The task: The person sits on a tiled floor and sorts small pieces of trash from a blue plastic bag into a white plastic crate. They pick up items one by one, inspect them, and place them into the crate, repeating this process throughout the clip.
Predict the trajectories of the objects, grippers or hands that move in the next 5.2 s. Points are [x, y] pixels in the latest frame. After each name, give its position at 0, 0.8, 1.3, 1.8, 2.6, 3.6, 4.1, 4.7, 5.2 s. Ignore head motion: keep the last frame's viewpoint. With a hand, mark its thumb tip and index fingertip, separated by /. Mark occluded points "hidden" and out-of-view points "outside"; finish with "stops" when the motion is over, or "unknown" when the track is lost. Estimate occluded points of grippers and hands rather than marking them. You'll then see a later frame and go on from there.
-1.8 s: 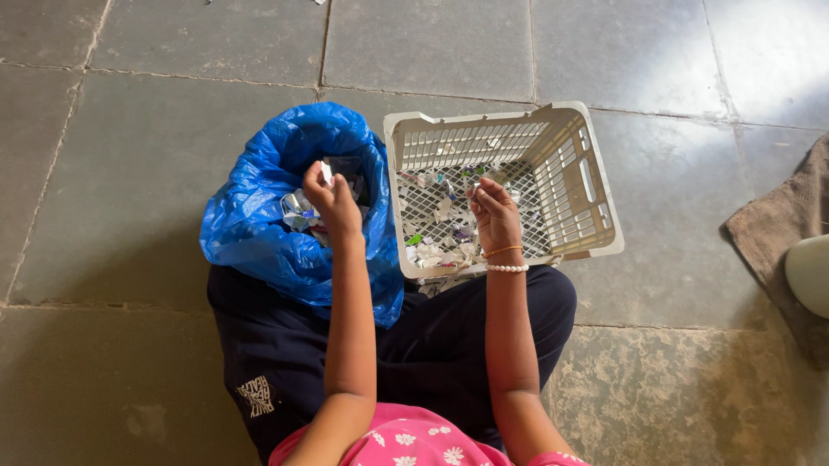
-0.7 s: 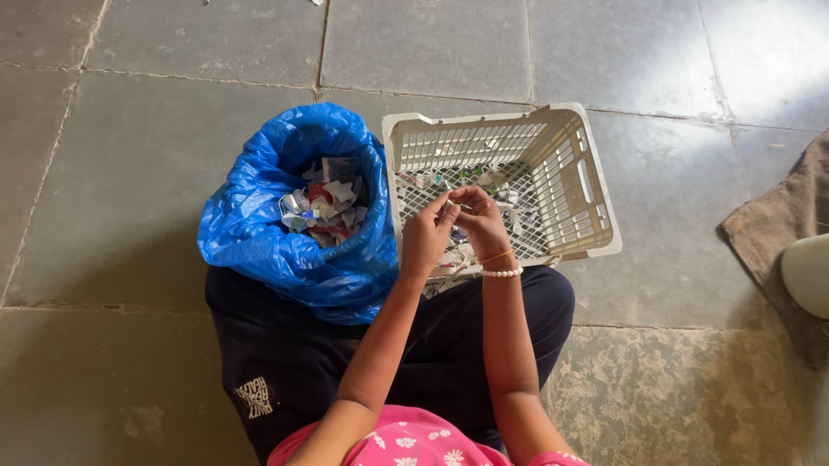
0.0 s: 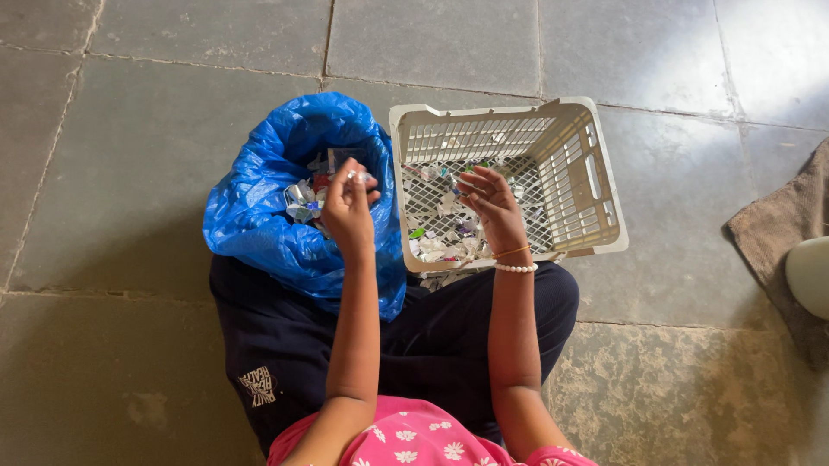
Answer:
handful of mixed plastic scraps: hidden hidden hidden hidden hidden hidden hidden [450, 262] [451, 219]
clear and green plastic scrap: [417, 233] [417, 233] [417, 233] [417, 233] [417, 233] hidden hidden hidden [453, 214]
left hand: [364, 179]/[357, 162] [442, 272]/[444, 251] [444, 275]/[440, 265] [442, 275]/[439, 264] [449, 279]/[448, 268] [450, 280]/[445, 271] [449, 279]/[444, 271] [446, 279]/[442, 270] [442, 277]/[442, 267]
right hand: [472, 196]/[474, 170] [472, 196]/[471, 180] [499, 232]/[498, 217] [451, 231]/[439, 215] [477, 191]/[489, 176] [408, 242]/[401, 204] [445, 279]/[434, 271] [448, 274]/[451, 277] [450, 231]/[443, 224]

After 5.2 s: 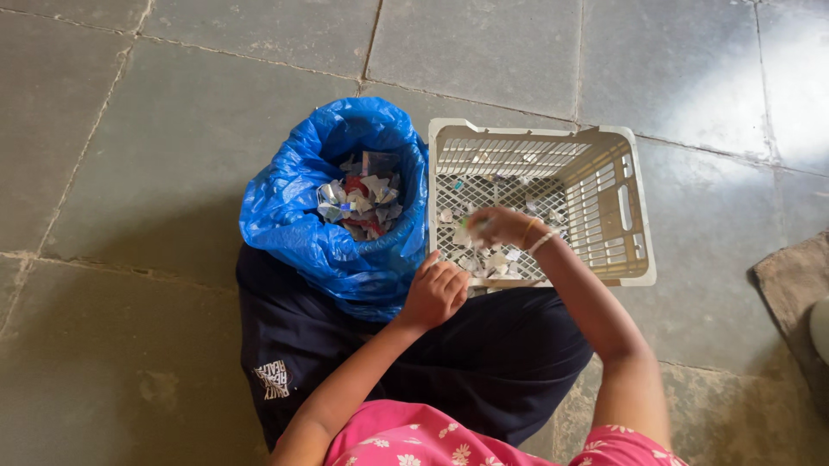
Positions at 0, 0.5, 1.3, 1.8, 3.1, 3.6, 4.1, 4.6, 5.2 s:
handful of mixed plastic scraps: [477, 229] [506, 202] [523, 199] [519, 200] [504, 205] [506, 203] [500, 201] [499, 203] [489, 202]
small translucent white scrap: hidden [490, 204] [441, 180] [368, 171] hidden hidden hidden hidden hidden
clear and green plastic scrap: [481, 224] [506, 183] [527, 179] [523, 180] [479, 187] [421, 194] [366, 200] stops
left hand: [465, 285]/[466, 275] [503, 215]/[488, 197] [437, 182]/[435, 179] [380, 166]/[380, 161] [465, 176]/[461, 171] [394, 191]/[367, 163] [461, 207]/[446, 177] [503, 211]/[504, 201] [499, 203]/[499, 197]
right hand: [474, 241]/[467, 232] [508, 199]/[516, 193] [526, 194]/[536, 188] [524, 193]/[533, 187] [498, 206]/[504, 186] [506, 201]/[512, 189] [508, 199]/[510, 184] [512, 204]/[518, 186] [545, 190]/[515, 168]

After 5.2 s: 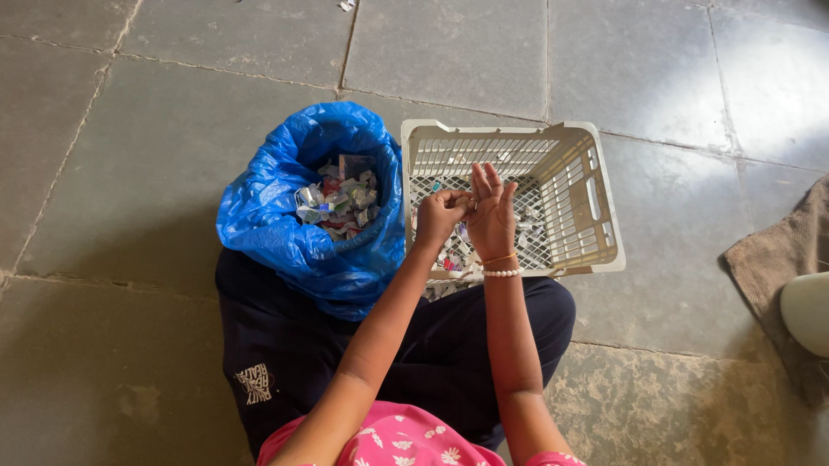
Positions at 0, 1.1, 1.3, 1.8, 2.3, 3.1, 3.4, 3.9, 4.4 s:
handful of white and dark scraps: hidden hidden hidden hidden [436, 254] [457, 237] [461, 204] [467, 208] [478, 198]
small white plastic scrap: hidden hidden hidden hidden hidden hidden [451, 206] [453, 206] [439, 184]
left hand: [472, 201]/[471, 195] [445, 249]/[435, 219] [450, 271]/[450, 258] [450, 274]/[447, 267] [451, 278]/[447, 270] [452, 277]/[448, 269] [449, 277]/[445, 271] [462, 215]/[443, 183] [443, 187]/[446, 176]
right hand: [514, 186]/[484, 167] [487, 182]/[481, 177] [473, 200]/[481, 186] [468, 242]/[470, 218] [448, 269]/[425, 244] [464, 243]/[461, 242] [466, 213]/[462, 202] [463, 219]/[464, 210] [473, 213]/[473, 202]

